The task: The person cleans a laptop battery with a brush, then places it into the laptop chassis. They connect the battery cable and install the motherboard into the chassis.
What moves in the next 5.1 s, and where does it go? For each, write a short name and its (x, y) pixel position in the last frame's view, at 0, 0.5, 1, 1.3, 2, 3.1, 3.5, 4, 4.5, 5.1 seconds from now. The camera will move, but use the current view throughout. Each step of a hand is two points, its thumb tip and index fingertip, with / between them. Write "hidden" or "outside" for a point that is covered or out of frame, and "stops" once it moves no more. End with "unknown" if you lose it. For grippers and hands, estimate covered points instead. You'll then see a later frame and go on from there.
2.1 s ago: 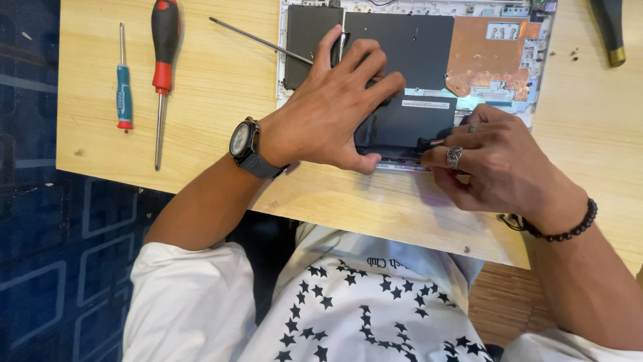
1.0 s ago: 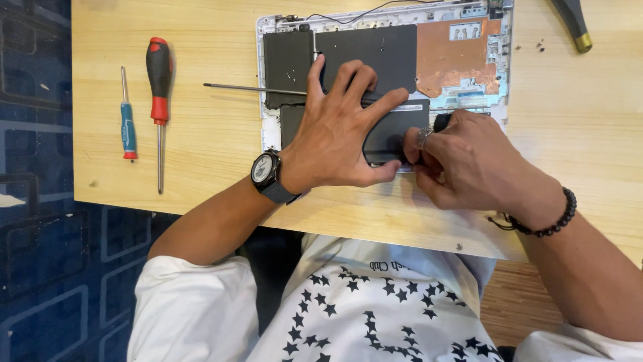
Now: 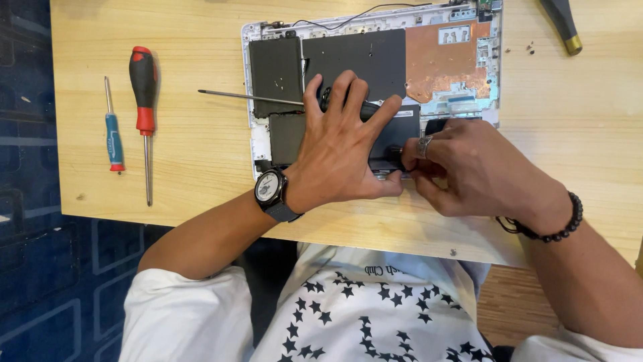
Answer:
left hand: (399, 178)/(394, 104) (400, 177)/(395, 104) (393, 179)/(391, 108) (386, 180)/(391, 108) (386, 170)/(391, 108) (383, 174)/(387, 112) (386, 177)/(387, 111) (385, 177)/(388, 113) (382, 177)/(401, 117) (399, 173)/(411, 116)
right hand: (419, 171)/(441, 180) (416, 167)/(433, 176) (422, 175)/(431, 181) (416, 174)/(431, 179) (410, 175)/(437, 183) (407, 176)/(428, 190) (410, 176)/(432, 188) (407, 175)/(425, 186) (413, 176)/(434, 182) (415, 171)/(433, 172)

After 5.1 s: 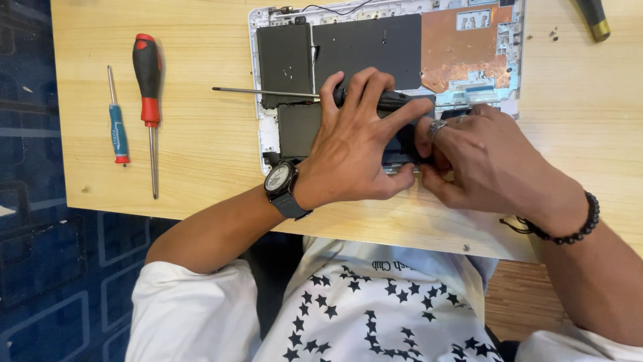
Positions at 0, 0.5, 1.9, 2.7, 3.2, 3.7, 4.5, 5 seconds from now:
long black-handled screwdriver: (314, 96) (317, 98) (320, 94) (321, 87) (318, 88) (315, 86) (320, 91) (334, 84)
battery cable with multicolored wires: (412, 148) (416, 147) (428, 141) (430, 135) (429, 134) (429, 134) (422, 133) (411, 166)
left hand: (411, 168)/(425, 108) (412, 169)/(425, 108) (414, 165)/(427, 106) (416, 160)/(422, 105) (413, 161)/(421, 106) (410, 156)/(420, 109) (402, 139)/(420, 127) (397, 159)/(397, 159)
right hand: (427, 166)/(447, 167) (434, 165)/(441, 154) (438, 172)/(441, 172) (448, 159)/(443, 155) (469, 117)/(486, 114) (553, 25)/(567, 42) outside/(554, 2) outside

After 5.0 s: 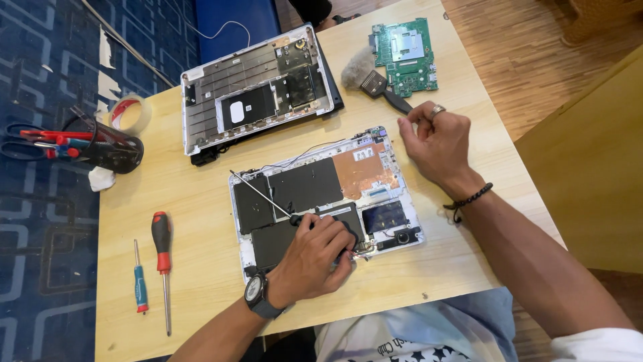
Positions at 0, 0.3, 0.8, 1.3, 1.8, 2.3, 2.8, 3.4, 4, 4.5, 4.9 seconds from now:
long black-handled screwdriver: (288, 214) (287, 216) (286, 216) (285, 221) (285, 228) (286, 224) (287, 224) (286, 226) (285, 225) (289, 224) (290, 221)
green motherboard: (406, 56) (406, 56) (403, 62) (430, 58) (451, 50) (466, 38) (459, 52) (459, 54) (457, 58) stops
left hand: (347, 249)/(347, 249) (352, 249)/(344, 247) (350, 250)/(343, 249) (348, 250)/(343, 251) (348, 256)/(343, 258) (349, 253)/(349, 253) (350, 253)/(349, 252) (351, 259)/(343, 256) (358, 269)/(345, 261) (347, 246)/(359, 252) (345, 244)/(358, 255)
right hand: (402, 117)/(411, 126) (420, 56)/(450, 49) (409, 79)/(439, 63) (455, 64)/(476, 48) (477, 57)/(485, 40) (486, 56)/(502, 40) (486, 62)/(500, 47) (489, 64)/(504, 49) (486, 67)/(500, 51) stops

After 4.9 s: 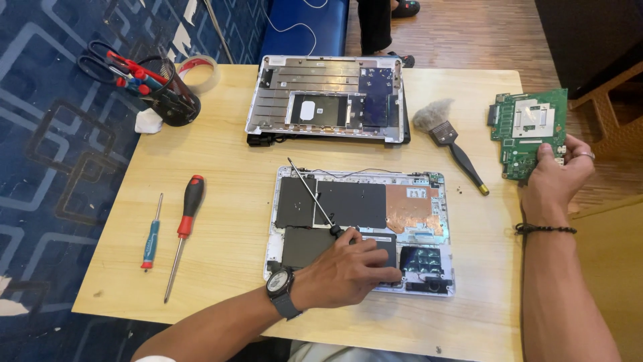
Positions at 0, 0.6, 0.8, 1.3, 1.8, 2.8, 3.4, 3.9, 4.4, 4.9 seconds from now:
green motherboard: (529, 132) (551, 131) (511, 169) (445, 232) (433, 224) (427, 228) stops
left hand: (379, 265)/(390, 279) (380, 267)/(395, 271) (389, 267)/(397, 272) (396, 268)/(401, 272) (399, 276)/(398, 276) (394, 271)/(407, 266) (396, 280)/(405, 270) (397, 279)/(406, 274) (401, 277)/(403, 273) (400, 275)/(403, 274)
right hand: (543, 148)/(561, 138) (560, 158)/(572, 143) (528, 200)/(536, 181) (467, 255)/(481, 235) (446, 249)/(469, 228) (445, 258)/(455, 228) (443, 259)/(453, 231) (441, 259)/(452, 231) (435, 262)/(449, 235) (435, 260)/(448, 234)

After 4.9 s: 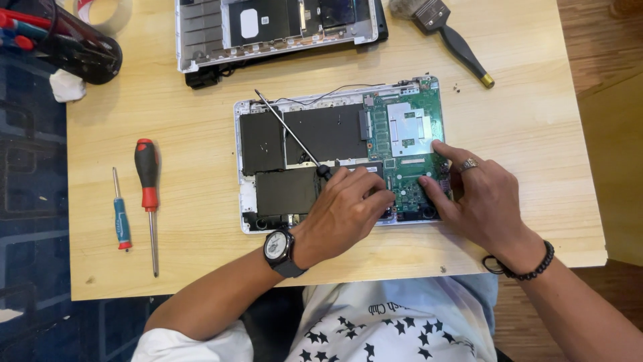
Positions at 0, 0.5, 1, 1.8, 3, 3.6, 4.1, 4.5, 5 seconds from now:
long black-handled screwdriver: (318, 166) (320, 165) (319, 165) (320, 162) (319, 158) (325, 157) (327, 155) (329, 153) (344, 141)
left hand: (388, 201)/(391, 199) (375, 194)/(383, 201) (386, 210)/(381, 211) (382, 220)/(389, 208) (348, 166)/(342, 160) (353, 166)/(347, 161) (357, 169)/(350, 164) (348, 173)/(352, 163) (332, 167)/(362, 170)
right hand: (426, 177)/(438, 145) (423, 179)/(436, 148) (422, 178)/(434, 147) (461, 124)/(458, 116) (464, 101)/(466, 103) (471, 99)/(472, 100) (475, 101)/(477, 104) (485, 86)/(491, 85) (458, 96)/(451, 94)

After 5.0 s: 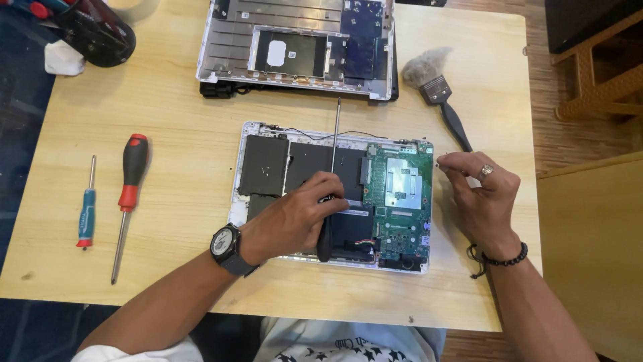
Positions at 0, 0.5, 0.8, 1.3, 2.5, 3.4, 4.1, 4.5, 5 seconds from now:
long black-handled screwdriver: (332, 181) (331, 182) (331, 182) (333, 185) (439, 47) (428, 72) (430, 76) (413, 80) (401, 93)
tiny screw: (437, 165) (399, 167) (377, 148) hidden hidden hidden hidden hidden hidden
left hand: (314, 204)/(343, 213) (321, 209)/(345, 214) (324, 212)/(346, 212) (327, 221)/(364, 202) (464, 62)/(471, 47) (451, 79)/(443, 79) (450, 84)/(442, 84) (444, 76)/(449, 59) (443, 68)/(456, 20)
right hand: (442, 162)/(437, 160) (407, 160)/(400, 158) (383, 148)/(377, 141) (380, 157)/(375, 150) (388, 141)/(386, 127) (382, 131)/(391, 146) (380, 133)/(385, 144) (376, 134)/(378, 126) (375, 138)/(380, 137)

